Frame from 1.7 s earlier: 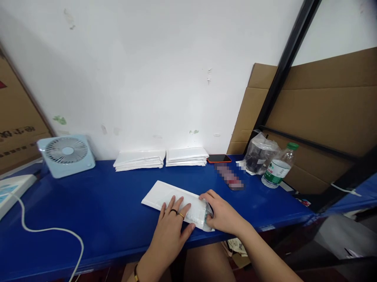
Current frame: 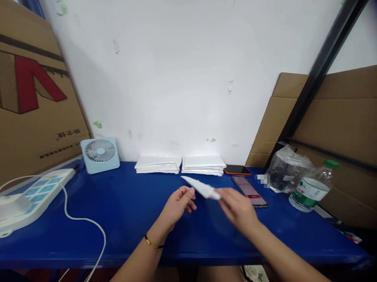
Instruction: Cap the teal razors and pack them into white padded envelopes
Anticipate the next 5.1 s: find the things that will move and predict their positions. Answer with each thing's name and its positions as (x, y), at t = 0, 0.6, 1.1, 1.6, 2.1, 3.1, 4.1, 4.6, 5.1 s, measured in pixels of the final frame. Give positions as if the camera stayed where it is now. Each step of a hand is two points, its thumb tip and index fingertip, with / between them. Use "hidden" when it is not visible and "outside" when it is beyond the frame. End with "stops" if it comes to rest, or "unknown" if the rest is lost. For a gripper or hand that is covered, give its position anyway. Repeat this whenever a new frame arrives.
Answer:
white padded envelope: (200, 188) (203, 158) stops
white padded envelope: (159, 160) (159, 160) (157, 159) (173, 177) (173, 170) (128, 188) stops
left hand: (194, 192)/(193, 198) (169, 171)/(166, 169) (160, 166)/(162, 167) (165, 164)/(168, 161) (171, 156)/(168, 150) (169, 185)/(164, 163) (195, 189)/(193, 188) (191, 188)/(192, 189) (192, 191)/(191, 192)
right hand: (222, 199)/(215, 192) (214, 154)/(217, 150) (174, 163)/(173, 163) (200, 204)/(196, 182) (193, 205)/(194, 179) (212, 176)/(209, 172) (204, 185)/(202, 181) unknown

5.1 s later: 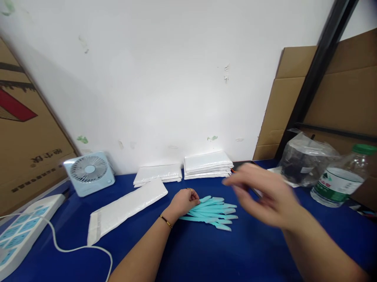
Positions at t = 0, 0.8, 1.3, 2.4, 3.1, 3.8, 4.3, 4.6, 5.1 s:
left hand: (200, 202)/(198, 202) (202, 198)/(199, 196) (198, 194)/(196, 196) (202, 203)/(200, 202) (205, 207)/(201, 206) (206, 208)/(203, 206) (194, 197)/(192, 197) (205, 215)/(202, 212) (199, 203)/(196, 199)
right hand: (235, 196)/(226, 197) (220, 197)/(221, 195) (218, 195)/(221, 193) (218, 201)/(219, 199) (228, 209)/(228, 205) (232, 211)/(232, 209) (226, 192)/(227, 192) (227, 212)/(227, 212) (225, 198)/(225, 196)

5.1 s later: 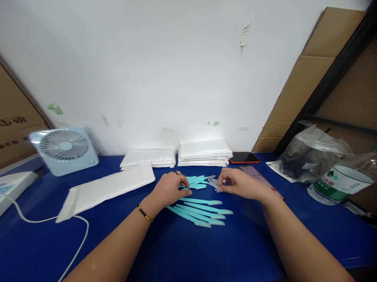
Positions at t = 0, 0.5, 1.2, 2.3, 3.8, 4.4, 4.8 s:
teal razor: (188, 216) (188, 216) (188, 216) (188, 216) (196, 208) stops
left hand: (190, 193)/(187, 188) (186, 188)/(184, 187) (190, 202)/(187, 197) (185, 192)/(182, 187) (206, 219)/(206, 188) (201, 197)/(196, 179) (191, 182)/(192, 174)
right hand: (220, 189)/(220, 186) (221, 185)/(221, 184) (221, 193)/(222, 191) (217, 186)/(219, 186) (214, 177)/(211, 177) (210, 178)/(208, 179) (207, 178)/(207, 179)

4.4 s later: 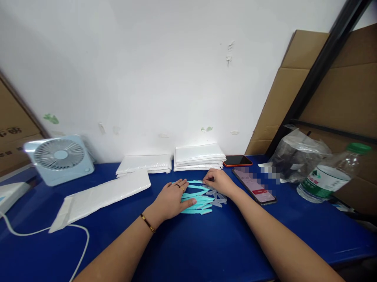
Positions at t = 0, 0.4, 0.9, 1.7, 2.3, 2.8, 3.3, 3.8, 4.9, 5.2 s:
teal razor: hidden (189, 195) (189, 195) (189, 195) (189, 195) (189, 194) (188, 194) (186, 185) hidden hidden
left hand: (196, 201)/(192, 184) (187, 187)/(188, 178) (181, 182)/(182, 180) (180, 183)/(178, 184) (182, 185)/(181, 181) (184, 194)/(183, 198) (184, 193)/(184, 197) (181, 184)/(180, 190) (187, 201)/(185, 202) (183, 184)/(183, 190)
right hand: (205, 182)/(204, 183) (203, 183)/(202, 183) (206, 178)/(204, 178) (209, 178)/(208, 180) (211, 175)/(209, 176) (212, 180)/(212, 181) (210, 177)/(207, 179) (209, 180)/(210, 177) (210, 181)/(212, 182) (209, 177)/(206, 178)

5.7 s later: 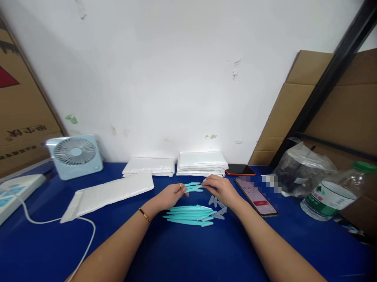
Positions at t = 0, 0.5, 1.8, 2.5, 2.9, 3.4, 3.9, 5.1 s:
teal razor: hidden hidden (187, 209) (187, 209) (187, 209) (189, 197) (192, 195) hidden
left hand: (188, 187)/(188, 197) (190, 207)/(191, 203) (188, 187)/(188, 197) (189, 188)/(189, 198) (190, 195)/(189, 188) (189, 197)/(186, 200) (189, 194)/(187, 195) (188, 197)/(185, 198)
right hand: (206, 186)/(201, 187) (211, 194)/(208, 194) (212, 184)/(207, 185) (211, 186)/(205, 186) (212, 184)/(206, 184) (217, 191)/(219, 191) (209, 194)/(209, 194) (213, 196)/(213, 197)

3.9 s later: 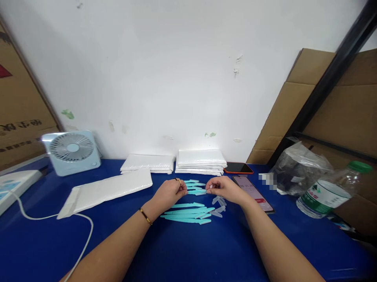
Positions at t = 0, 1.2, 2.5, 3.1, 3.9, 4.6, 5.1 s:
teal razor: hidden (188, 212) (191, 202) (185, 201) (185, 201) (187, 195) hidden
clear razor cap: hidden hidden hidden hidden (210, 193) (210, 190) (204, 183)
left hand: (187, 191)/(185, 193) (186, 194)/(183, 195) (186, 203)/(186, 204) (187, 194)/(185, 198) (181, 199)/(183, 202) (182, 195)/(183, 198) (183, 186)/(182, 190)
right hand: (207, 191)/(206, 192) (211, 194)/(211, 194) (217, 194)/(214, 195) (210, 194)/(208, 195) (220, 200)/(219, 198) (217, 192)/(216, 192) (210, 184)/(212, 187)

